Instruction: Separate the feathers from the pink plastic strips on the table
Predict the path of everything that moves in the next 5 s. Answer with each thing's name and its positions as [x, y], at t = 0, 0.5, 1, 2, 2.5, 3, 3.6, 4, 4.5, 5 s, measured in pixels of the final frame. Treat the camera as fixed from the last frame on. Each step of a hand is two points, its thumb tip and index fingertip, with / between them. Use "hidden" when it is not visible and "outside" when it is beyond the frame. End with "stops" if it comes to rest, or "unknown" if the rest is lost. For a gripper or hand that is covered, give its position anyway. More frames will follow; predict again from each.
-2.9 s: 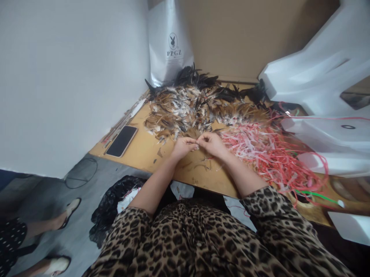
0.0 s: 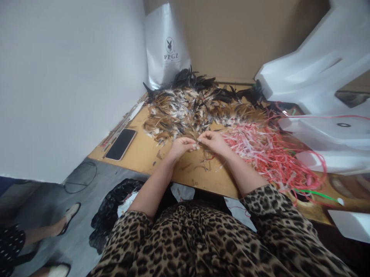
right hand: [198, 140]/[199, 141] [197, 142]/[199, 145] [200, 138]/[197, 140] [200, 139]/[198, 137] [198, 142]/[197, 145] [199, 141]/[195, 141] [198, 147]/[195, 148] stops

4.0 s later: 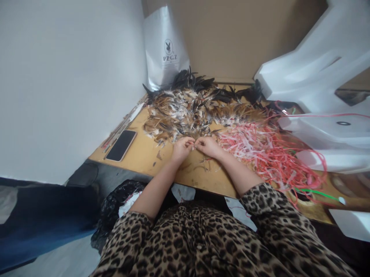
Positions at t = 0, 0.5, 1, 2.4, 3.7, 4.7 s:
small bunch of brown feathers: [193, 140] [193, 140] [193, 140] [194, 138] [193, 132] [193, 135]
right hand: [197, 146]/[195, 147] [196, 146]/[195, 147] [195, 146]/[194, 146] [199, 139]/[199, 142] [196, 140]/[197, 142] [195, 139]/[196, 141]

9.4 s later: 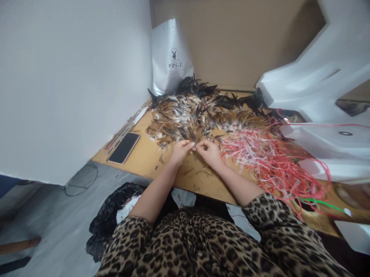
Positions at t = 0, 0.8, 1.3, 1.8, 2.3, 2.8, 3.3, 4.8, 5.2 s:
small bunch of brown feathers: [195, 138] [194, 140] [235, 115] [237, 120] hidden hidden hidden hidden hidden
left hand: [195, 144]/[193, 146] [194, 144]/[192, 146] [192, 144]/[194, 141] [193, 143]/[194, 142] [194, 144]/[195, 142] [194, 144]/[195, 143] [193, 143]/[195, 142] [188, 139]/[191, 144] [187, 138]/[189, 143]
right hand: [197, 147]/[197, 148] [194, 146]/[196, 149] [235, 121]/[235, 123] [237, 125]/[237, 127] [226, 126]/[231, 115] [214, 128]/[219, 119] [215, 126]/[218, 117] [215, 142]/[214, 142] [209, 147]/[209, 147]

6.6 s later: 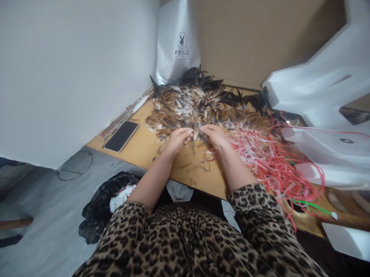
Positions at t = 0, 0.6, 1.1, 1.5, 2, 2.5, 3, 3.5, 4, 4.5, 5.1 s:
left hand: [192, 131]/[193, 132] [194, 135]/[199, 138] [196, 138]/[198, 138] [196, 138]/[198, 136] [192, 131]/[191, 132] [196, 135]/[193, 135] [193, 134]/[193, 133] [193, 134]/[195, 133] [192, 135]/[193, 133] [194, 137]/[196, 136] [194, 133]/[193, 132]

